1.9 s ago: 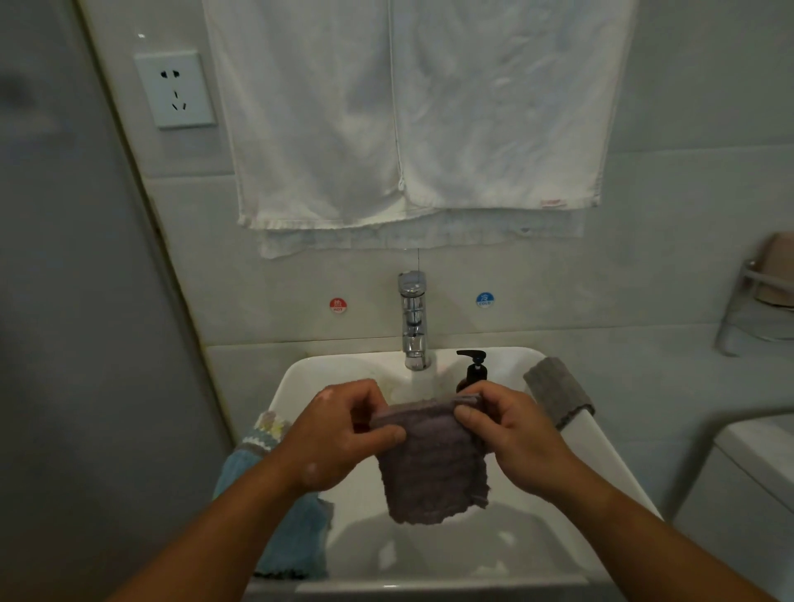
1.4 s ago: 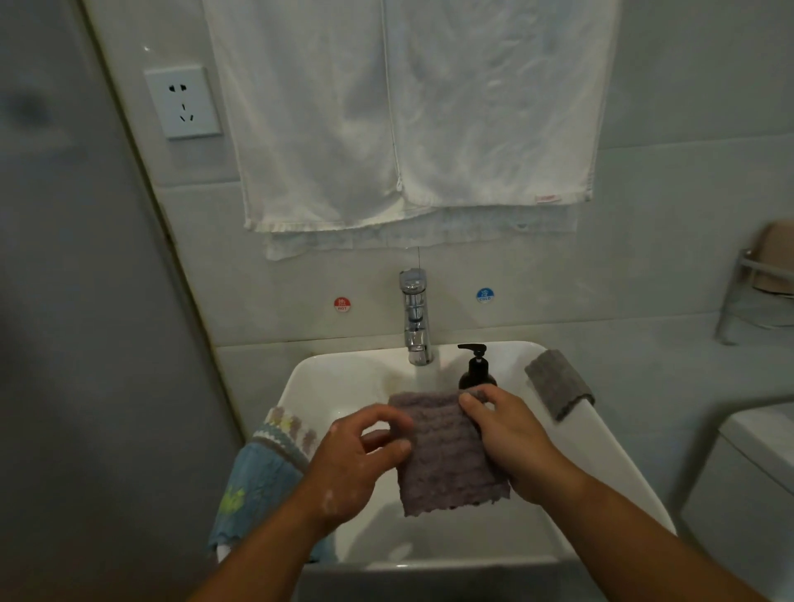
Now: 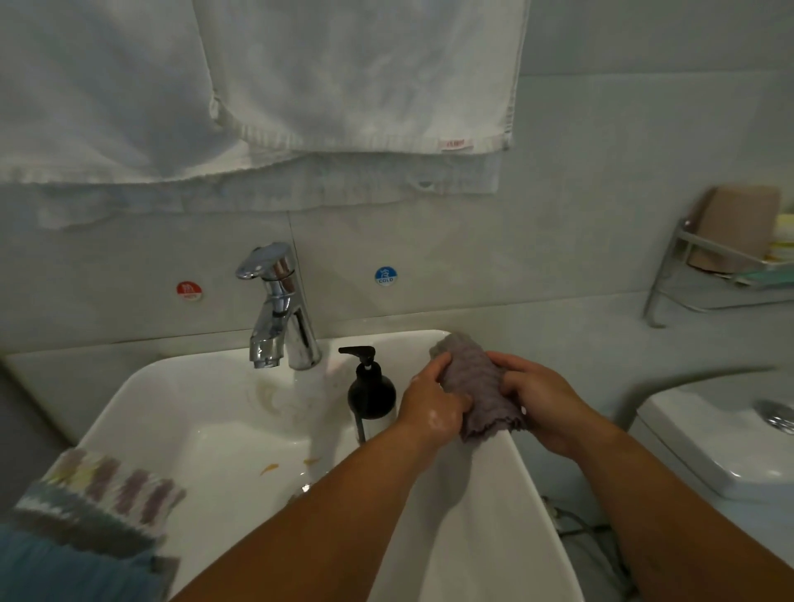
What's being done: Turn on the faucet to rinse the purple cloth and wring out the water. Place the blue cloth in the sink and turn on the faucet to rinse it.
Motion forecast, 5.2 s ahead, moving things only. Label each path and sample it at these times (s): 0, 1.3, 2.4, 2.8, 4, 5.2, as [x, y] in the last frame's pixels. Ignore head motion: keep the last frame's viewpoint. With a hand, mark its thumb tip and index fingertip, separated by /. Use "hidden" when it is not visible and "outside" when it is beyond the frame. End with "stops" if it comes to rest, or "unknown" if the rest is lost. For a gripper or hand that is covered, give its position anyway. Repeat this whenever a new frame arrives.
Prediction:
blue cloth: [72, 571] outside [281, 574] [321, 557] [332, 541] [327, 544]
left hand: [469, 400]/[450, 349] outside [201, 520]/[201, 517] [236, 507]/[250, 494] [260, 567]/[275, 483] [257, 573]/[272, 487]
right hand: [505, 397]/[476, 364] [77, 580]/[82, 553] [317, 551]/[319, 510] [362, 522]/[364, 479] [235, 247]/[242, 240] [233, 238]/[239, 235]

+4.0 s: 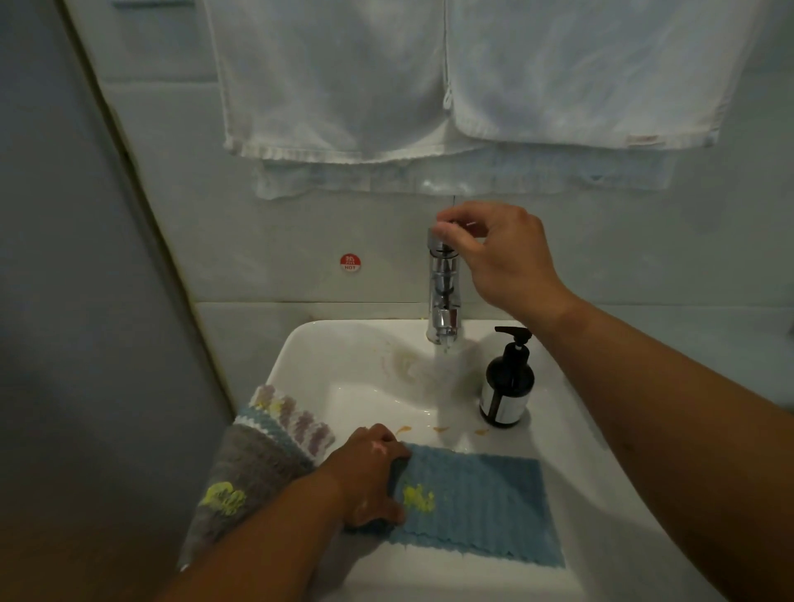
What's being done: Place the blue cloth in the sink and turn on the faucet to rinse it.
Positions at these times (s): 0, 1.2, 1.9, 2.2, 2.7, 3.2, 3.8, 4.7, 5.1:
black pump soap bottle: [507, 384] [507, 384] [507, 384] [507, 384] [507, 384] [507, 384] [507, 384] [506, 382] [508, 448]
right hand: [436, 224]/[437, 218] [437, 216]/[435, 214] [437, 216]/[436, 212] [439, 216]/[438, 212] [437, 215]/[436, 213] [436, 215]/[436, 213] [440, 220]/[438, 212] [480, 395]/[496, 359] [478, 464]/[470, 350]

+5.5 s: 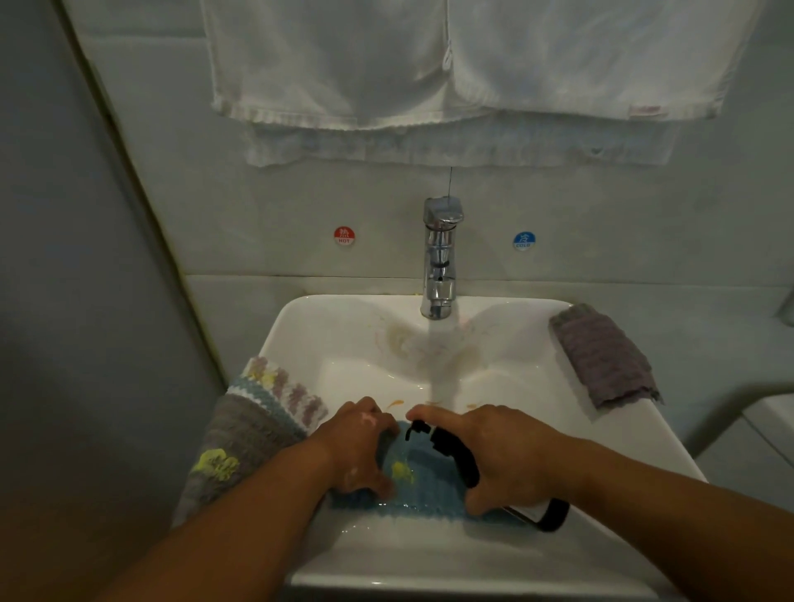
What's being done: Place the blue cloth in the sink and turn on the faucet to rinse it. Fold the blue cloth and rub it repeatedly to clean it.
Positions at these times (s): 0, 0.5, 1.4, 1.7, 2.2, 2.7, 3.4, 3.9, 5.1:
blue cloth: [432, 482] [427, 484] [446, 474] [447, 473] [443, 472] [437, 473] [443, 409] [447, 357] [446, 363]
black pump soap bottle: [484, 474] [473, 478] [492, 353] [502, 353] stops
left hand: [395, 490]/[397, 425] [393, 490]/[396, 425] [398, 490]/[399, 424] [400, 488]/[400, 424] [389, 465]/[393, 420] [379, 478]/[386, 424] [415, 387]/[417, 387] [428, 348]/[439, 354] [428, 339]/[438, 347]
right hand: [457, 502]/[407, 402] [442, 504]/[393, 416] [466, 367]/[488, 294] [475, 365]/[492, 317] [488, 437]/[511, 374] [477, 483]/[470, 425] [470, 388]/[461, 386] [445, 328]/[442, 343] [451, 327]/[444, 339]

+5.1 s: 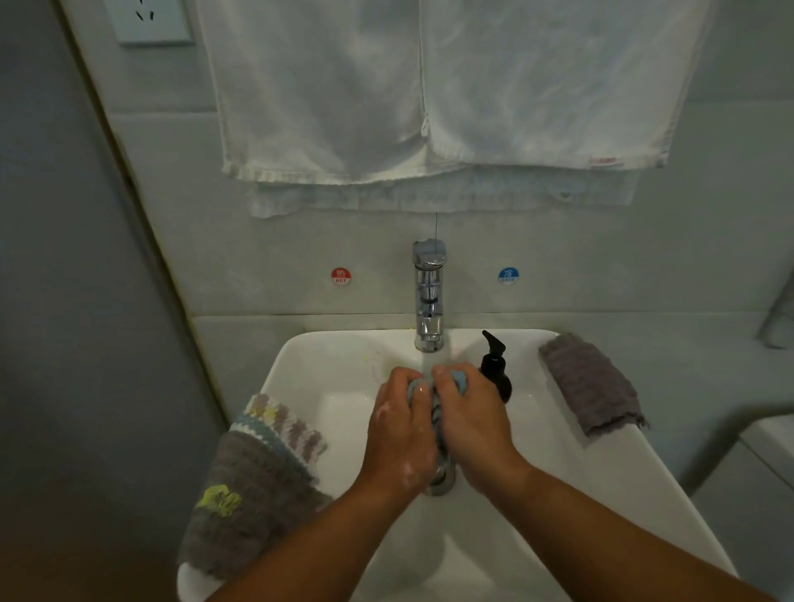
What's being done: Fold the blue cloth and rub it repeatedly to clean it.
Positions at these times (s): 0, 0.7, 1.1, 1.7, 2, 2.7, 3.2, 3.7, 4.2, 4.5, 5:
blue cloth: [437, 395] [440, 389] [438, 402] [466, 408] [448, 407] [442, 413] [454, 418] [436, 409] [438, 408] [431, 415] [442, 406]
left hand: [419, 372]/[429, 380] [411, 367]/[419, 381] [409, 368]/[417, 379] [443, 414]/[447, 434] [425, 412]/[429, 435] [423, 406]/[421, 418] [434, 408]/[439, 432] [410, 387]/[420, 401] [424, 409]/[420, 417] [405, 398]/[411, 406] [427, 417]/[427, 430]
right hand: [441, 361]/[435, 372] [426, 374]/[421, 394] [425, 389]/[422, 405] [459, 393]/[456, 409] [437, 392]/[436, 405] [432, 398]/[433, 411] [458, 382]/[457, 393] [432, 399]/[432, 412] [426, 395]/[428, 403] [428, 412]/[428, 423] [439, 393]/[441, 402]

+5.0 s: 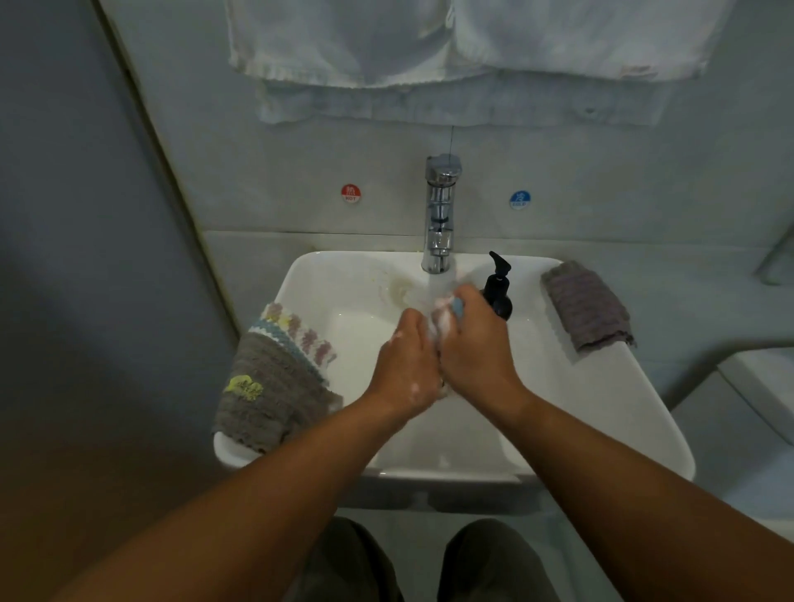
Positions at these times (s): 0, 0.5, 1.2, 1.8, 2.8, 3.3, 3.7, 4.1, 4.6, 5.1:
blue cloth: [447, 315] [454, 323] [451, 326] [437, 327] [447, 333] [435, 343] [429, 356] [426, 350] [425, 361] [435, 329]
left hand: [432, 324]/[432, 336] [436, 315]/[439, 332] [441, 325]/[442, 338] [417, 306]/[415, 314] [438, 328]/[436, 333] [375, 314]/[385, 312] [369, 333]/[380, 313] [359, 334]/[370, 310] [408, 333]/[423, 311] [420, 312]/[413, 301]
right hand: [445, 303]/[446, 312] [445, 320]/[448, 325] [457, 291]/[457, 303] [430, 319]/[430, 328] [446, 302]/[451, 308] [471, 333]/[476, 353] [470, 354]/[484, 354] [478, 352]/[488, 343] [435, 322]/[441, 320] [444, 311]/[447, 291]

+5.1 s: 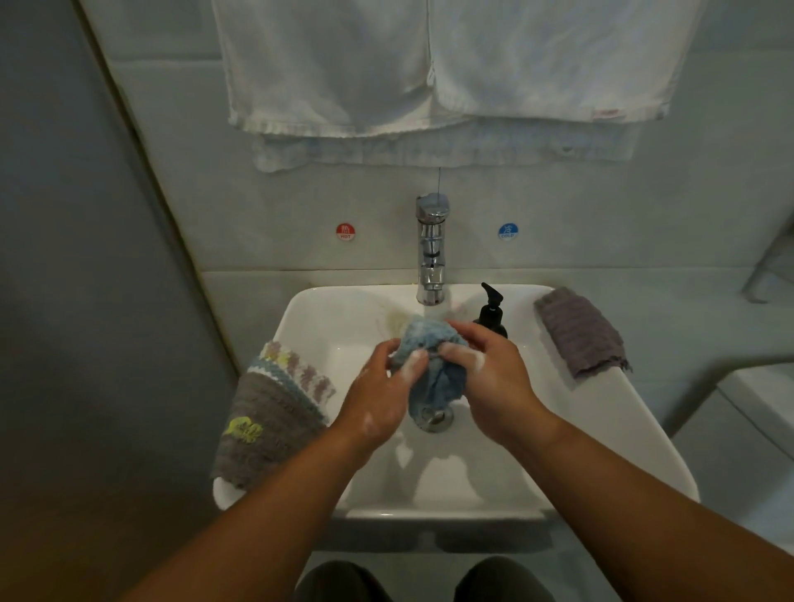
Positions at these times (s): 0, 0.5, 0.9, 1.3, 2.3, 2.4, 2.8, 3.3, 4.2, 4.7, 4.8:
left hand: [417, 347]/[409, 336] [424, 338]/[429, 339] [399, 333]/[409, 332] [412, 340]/[419, 340] [413, 330]/[417, 333] [410, 331]/[406, 335] [403, 333]/[405, 340] [424, 354]/[425, 355] [423, 342]/[437, 349] [408, 341]/[412, 345] [415, 347]/[417, 349]
right hand: [441, 345]/[442, 324] [455, 314]/[450, 319] [419, 341]/[419, 342] [424, 335]/[423, 346] [434, 350]/[433, 365] [422, 349]/[424, 371] [420, 362]/[422, 376] [430, 340]/[430, 345] [442, 339]/[443, 352] [431, 362]/[428, 366] [435, 358]/[431, 364]

